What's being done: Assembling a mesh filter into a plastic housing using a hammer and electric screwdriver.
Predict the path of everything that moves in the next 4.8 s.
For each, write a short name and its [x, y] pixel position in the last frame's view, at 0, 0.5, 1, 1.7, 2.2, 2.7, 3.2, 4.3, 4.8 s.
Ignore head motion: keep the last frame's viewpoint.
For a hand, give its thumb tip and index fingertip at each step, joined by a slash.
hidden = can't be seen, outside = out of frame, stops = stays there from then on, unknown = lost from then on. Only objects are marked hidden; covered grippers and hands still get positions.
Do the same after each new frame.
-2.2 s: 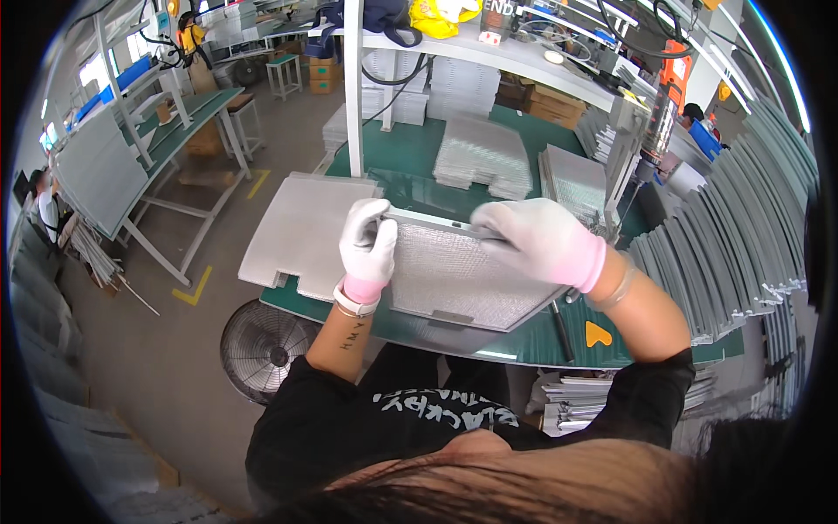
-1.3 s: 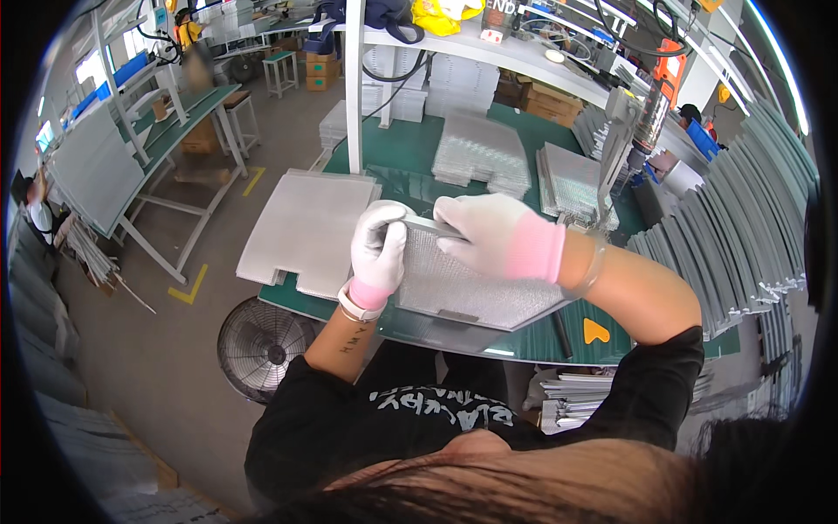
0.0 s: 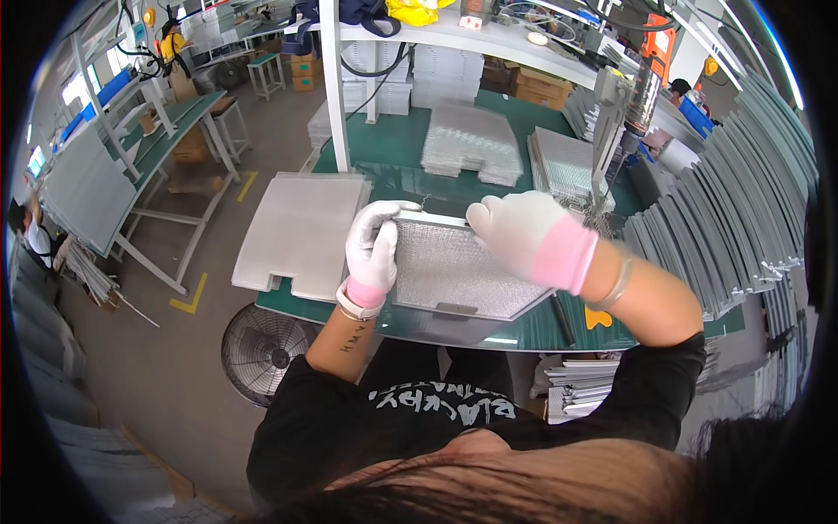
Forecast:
metal-framed mesh filter panel: [461, 269] [464, 268] [481, 276] [471, 239] [479, 235] [480, 232] [484, 228] stops
small black-handled hammer: [559, 316] [559, 316] [559, 316] [611, 289] [589, 301] [561, 308] stops
orange electric screwdriver with grey screw feeder: [635, 101] [635, 101] [635, 101] [635, 101] [635, 101] [639, 126] [698, 155] [648, 191] [641, 192]
left hand: [395, 224]/[395, 206] [390, 224]/[379, 200] [554, 254]/[568, 248] [565, 265]/[575, 216] [565, 273]/[573, 232] [573, 269]/[561, 261] [576, 262]/[563, 256] [564, 274]/[562, 257] [564, 273]/[559, 260]
right hand: [485, 242]/[492, 229] [467, 231]/[472, 207] [555, 320]/[564, 309] [631, 340]/[639, 304] [587, 340]/[595, 309] [647, 88]/[672, 54] [736, 109]/[715, 76] [691, 170]/[668, 157] [682, 174]/[663, 145]

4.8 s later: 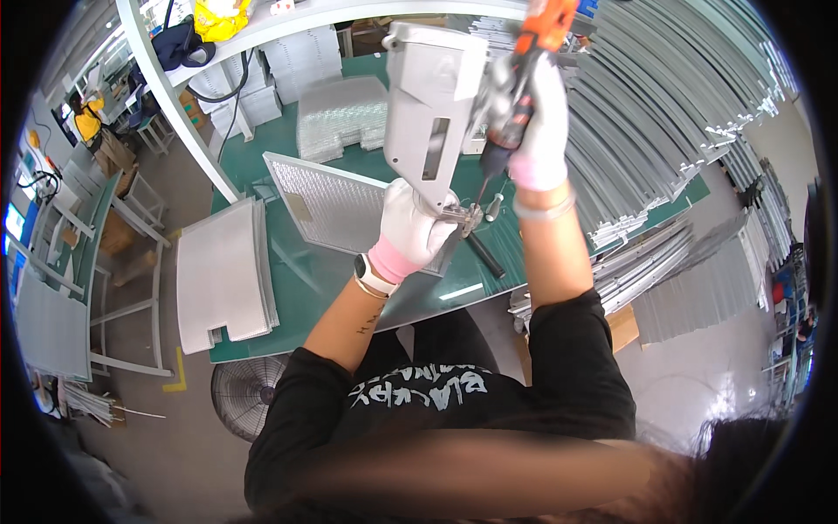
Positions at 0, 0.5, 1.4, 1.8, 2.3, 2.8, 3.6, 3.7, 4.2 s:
orange electric screwdriver with grey screw feeder: [491, 102] [484, 106] [499, 95] [540, 93] [507, 157] [521, 140] [553, 87] [542, 73] [480, 56]
left hand: [458, 221]/[448, 208] [459, 222]/[448, 207] [452, 212]/[448, 205] [456, 240]/[452, 202] [433, 211]/[441, 201] [441, 212]/[444, 204] [477, 214]/[455, 209] [474, 211]/[455, 210] [472, 206]/[467, 202]
right hand: [548, 57]/[515, 35] [534, 67]/[506, 44] [545, 56]/[522, 48] [594, 39]/[564, 41] [544, 146]/[522, 108] [569, 109]/[535, 88] [618, 35]/[584, 25] [609, 13]/[574, 6] outside

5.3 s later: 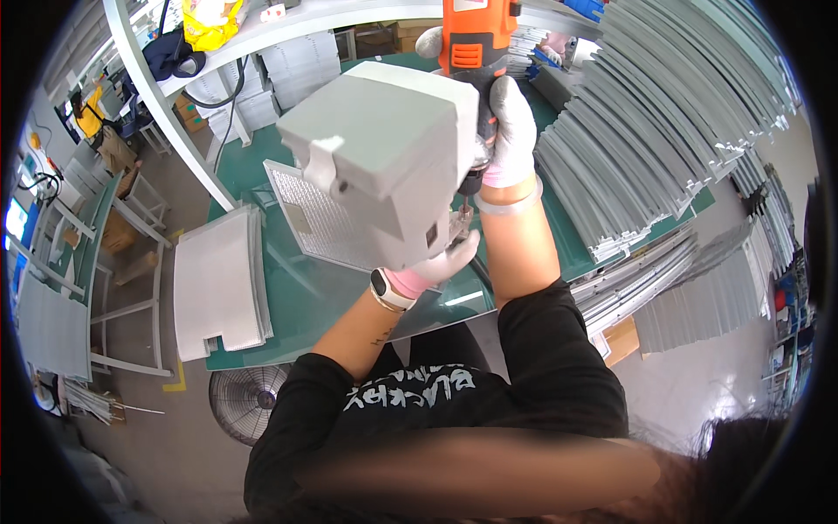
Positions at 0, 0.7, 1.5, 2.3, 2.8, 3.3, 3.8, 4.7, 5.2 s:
metal-framed mesh filter panel: [340, 229] [371, 313] [390, 355] [390, 355] [427, 364] [422, 372] [427, 375] [439, 375] [371, 297]
orange electric screwdriver with grey screw feeder: [452, 124] [458, 110] [460, 187] [496, 185] [450, 191] [427, 219] [390, 251] [421, 254] [545, 51]
left hand: [472, 233]/[462, 232] [349, 394]/[345, 383] [382, 229]/[386, 207] [359, 230]/[371, 196] [414, 345]/[406, 337] [420, 360]/[405, 352] [430, 364]/[426, 345] [434, 360]/[429, 334] [372, 213]/[354, 211]
right hand: [516, 85]/[439, 37] [523, 36]/[463, 12] [505, 170]/[481, 127] [558, 137]/[503, 98] [514, 139]/[482, 99] [493, 174]/[452, 122] [435, 225]/[386, 188] [475, 209]/[399, 177] [528, 4]/outside

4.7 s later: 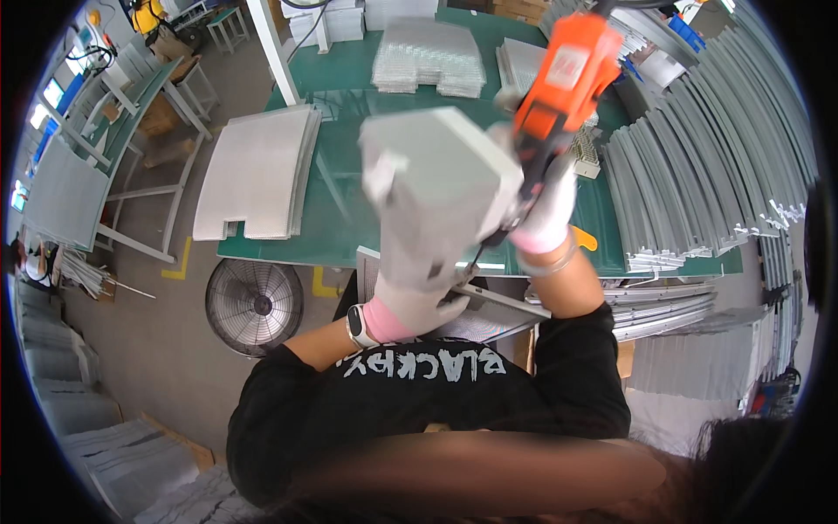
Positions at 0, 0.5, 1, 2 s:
metal-framed mesh filter panel: [471, 309] [419, 216] [426, 205] [431, 165]
small black-handled hammer: [521, 222] [521, 222] [521, 211] [519, 195]
orange electric screwdriver with grey screw feeder: [504, 170] [648, 45] [572, 19] [572, 19]
left hand: [462, 299]/[466, 270] [442, 137]/[423, 131] [444, 115]/[425, 109] [503, 228]/[491, 193]
right hand: [576, 137]/[504, 93] [645, 0]/outside [493, 245]/[474, 210] [526, 220]/[532, 201]

